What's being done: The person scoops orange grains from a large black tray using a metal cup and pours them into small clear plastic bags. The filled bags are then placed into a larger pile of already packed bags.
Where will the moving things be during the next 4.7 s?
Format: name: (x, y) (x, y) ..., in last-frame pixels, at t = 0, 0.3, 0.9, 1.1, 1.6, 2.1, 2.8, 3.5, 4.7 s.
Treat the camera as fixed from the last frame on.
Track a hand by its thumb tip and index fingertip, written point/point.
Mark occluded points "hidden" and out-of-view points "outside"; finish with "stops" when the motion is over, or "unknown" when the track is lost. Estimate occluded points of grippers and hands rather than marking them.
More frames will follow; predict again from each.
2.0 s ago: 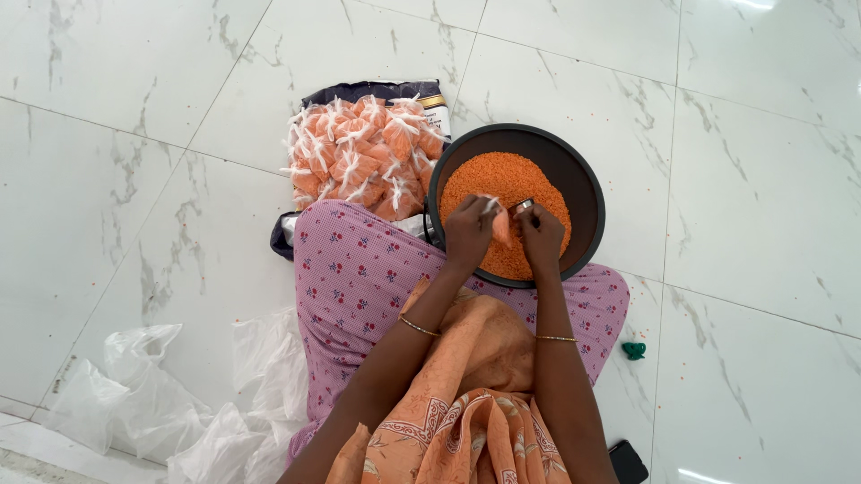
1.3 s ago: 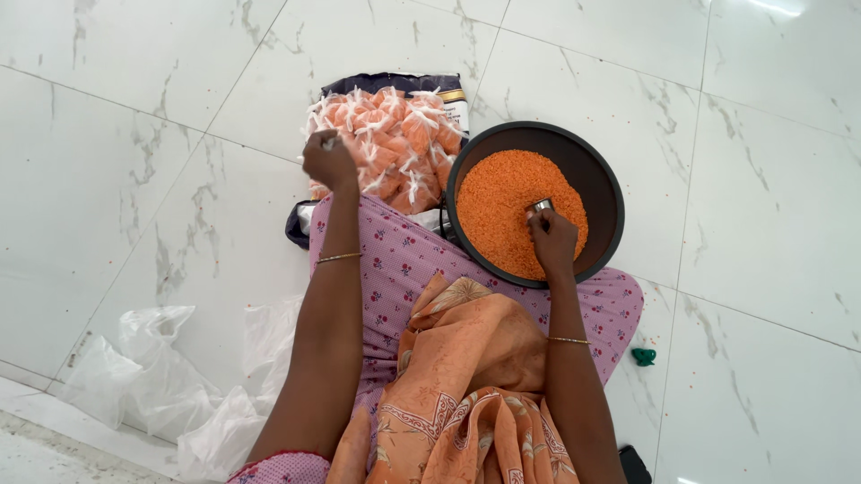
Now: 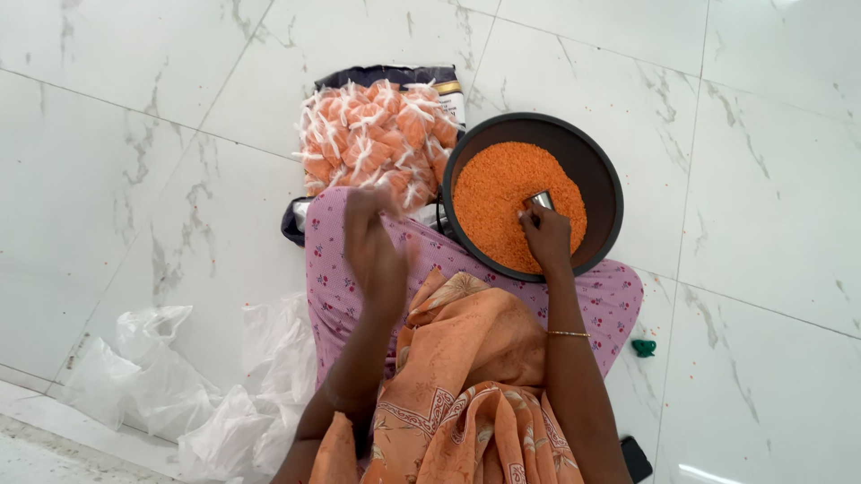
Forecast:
small clear plastic bag: (273, 331) (273, 331) (273, 331) (273, 331) (277, 329) (245, 284) (514, 155) (537, 174) (533, 192)
left hand: (418, 222)/(414, 222) (481, 326)/(478, 325) (462, 386)/(463, 387) (426, 348)/(428, 347) (297, 342)/(266, 330) (262, 291)/(238, 291) (511, 190)/(501, 167) (519, 207)/(506, 176) (505, 200)/(516, 196)
right hand: (519, 212)/(525, 223) (517, 216)/(523, 226) (515, 218)/(521, 230) (516, 218)/(523, 228) (517, 218)/(523, 229) (514, 218)/(521, 229) (532, 199)/(532, 196) (560, 201)/(562, 202) (572, 204)/(577, 203)

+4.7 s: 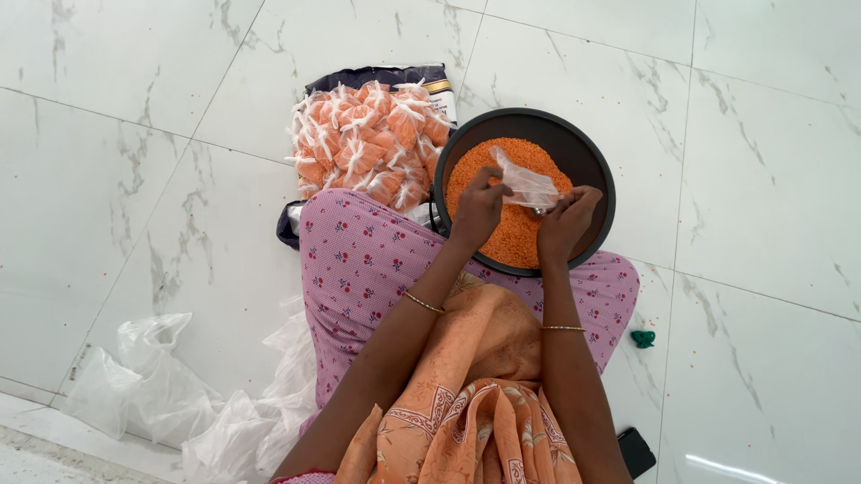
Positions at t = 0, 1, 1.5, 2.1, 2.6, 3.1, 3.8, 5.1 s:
small metal cup: (537, 207) (524, 200) (508, 207) (500, 221) (494, 232) (513, 208) (562, 189) (547, 187)
small clear plastic bag: (526, 186) (505, 179) (506, 179) (506, 181) (507, 172) (498, 167) (525, 200) (516, 200)
left hand: (499, 195)/(509, 191) (485, 198)/(486, 165) (487, 197)/(485, 164) (484, 197)/(486, 163) (486, 176)/(490, 154) (478, 177)/(478, 158) (506, 206)/(521, 176) (502, 197)/(515, 177)
right hand: (567, 196)/(571, 195) (512, 208)/(541, 179) (504, 222)/(508, 197) (493, 237)/(491, 217) (485, 252)/(495, 215) (500, 216)/(521, 194) (541, 192)/(588, 175) (543, 198)/(553, 173)

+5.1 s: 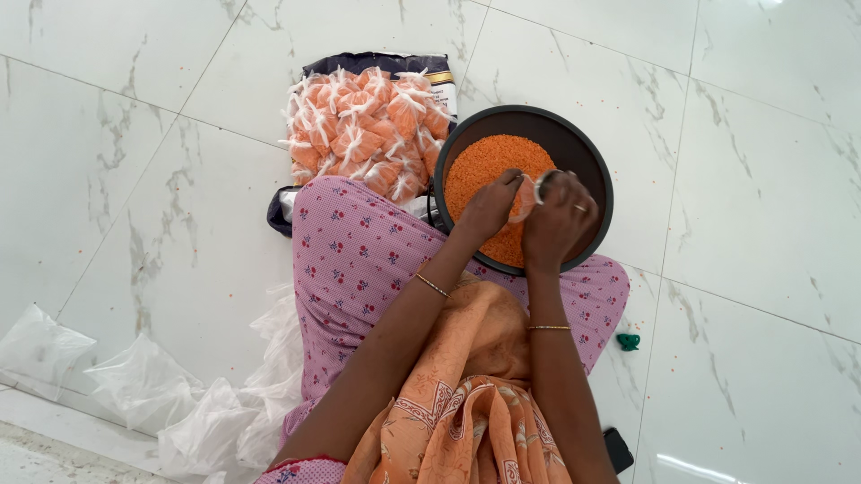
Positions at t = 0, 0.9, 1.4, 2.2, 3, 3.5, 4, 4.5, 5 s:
small clear plastic bag: (522, 199) (530, 203) (536, 198) (539, 204) (524, 199) (530, 207) (524, 220) (513, 230) (513, 228)
left hand: (504, 195)/(519, 176) (514, 214)/(521, 197) (512, 196)/(522, 180) (519, 200)/(523, 194) (519, 194)/(508, 162) (522, 192)/(523, 194) (517, 189)/(526, 189) (513, 197)/(503, 185) (517, 196)/(511, 196)
right hand: (546, 199)/(558, 174) (553, 197)/(556, 197) (566, 206)/(566, 202) (572, 201)/(576, 197) (554, 198)/(549, 195) (575, 190)/(571, 195) (566, 197)/(553, 203) (522, 205)/(521, 201) (528, 198)/(524, 199)

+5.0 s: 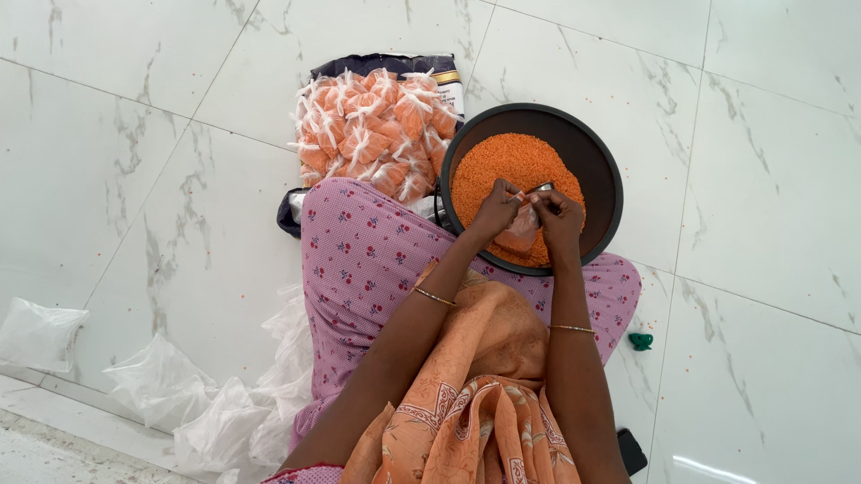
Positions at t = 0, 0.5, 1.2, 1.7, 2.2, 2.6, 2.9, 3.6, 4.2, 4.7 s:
small clear plastic bag: (518, 227) (517, 227) (517, 227) (517, 228) (517, 228) (518, 226) (520, 228) (511, 218) (485, 212) (508, 211)
left hand: (522, 195)/(516, 195) (519, 195)/(514, 193) (518, 194)/(512, 192) (518, 194)/(513, 191) (517, 193)/(511, 189) (508, 187)/(508, 178) (525, 200)/(521, 184) (511, 183)/(514, 192) (527, 222)/(525, 226) (526, 203)/(522, 212)
right hand: (532, 196)/(528, 198) (539, 193)/(534, 195) (670, 234)/(666, 230) (736, 333)/(741, 326) (531, 205)/(534, 205) (540, 201)/(543, 202) (529, 204)/(530, 197) (535, 206)/(537, 206) (529, 210)/(531, 207) (528, 209)/(530, 203)

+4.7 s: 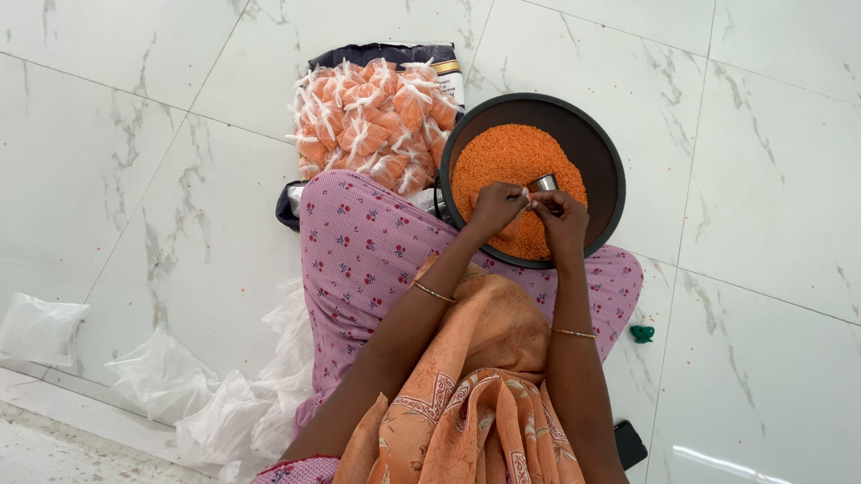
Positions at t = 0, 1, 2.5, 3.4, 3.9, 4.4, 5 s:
small clear plastic bag: (511, 204) (521, 219) (525, 228) (530, 238) (536, 230) stops
left hand: (529, 196)/(524, 205) (527, 205)/(523, 205) (525, 210)/(515, 213) (524, 209)/(529, 198) (528, 211)/(531, 207) (518, 213)/(524, 202) (530, 209)/(526, 202)
right hand: (531, 203)/(533, 196) (542, 205)/(543, 204) (523, 210)/(523, 206) (536, 192)/(529, 217) (545, 201)/(542, 201) (562, 195)/(558, 204) (545, 196)/(544, 199)

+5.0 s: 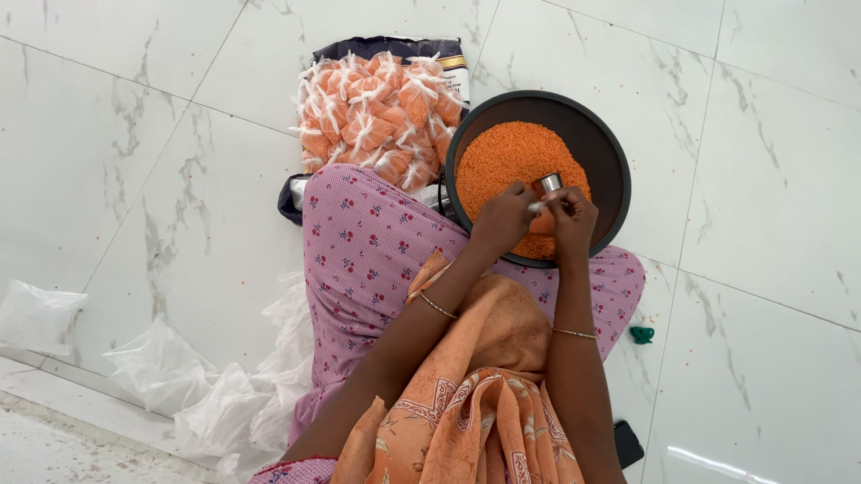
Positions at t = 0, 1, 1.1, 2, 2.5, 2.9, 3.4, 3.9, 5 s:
small clear plastic bag: (540, 225) (390, 110) stops
small clear plastic bag: (160, 366) (160, 366) (160, 366) (150, 355) (232, 218) (525, 164) (544, 172) (541, 200) (523, 191)
left hand: (535, 210)/(531, 202) (285, 194)/(276, 192) (263, 233)/(242, 227) (183, 351)/(167, 360) (237, 221)/(232, 220) (504, 175)/(500, 164) (500, 186)/(502, 157) (520, 186)/(516, 180) (508, 189)/(501, 183)
right hand: (550, 196)/(549, 200) (553, 186)/(543, 204) (553, 187)/(542, 205) (546, 189)/(536, 207) (545, 191)/(535, 208) (568, 187)/(548, 191) (543, 199)/(562, 181) (552, 200)/(550, 192) (521, 199)/(526, 204)

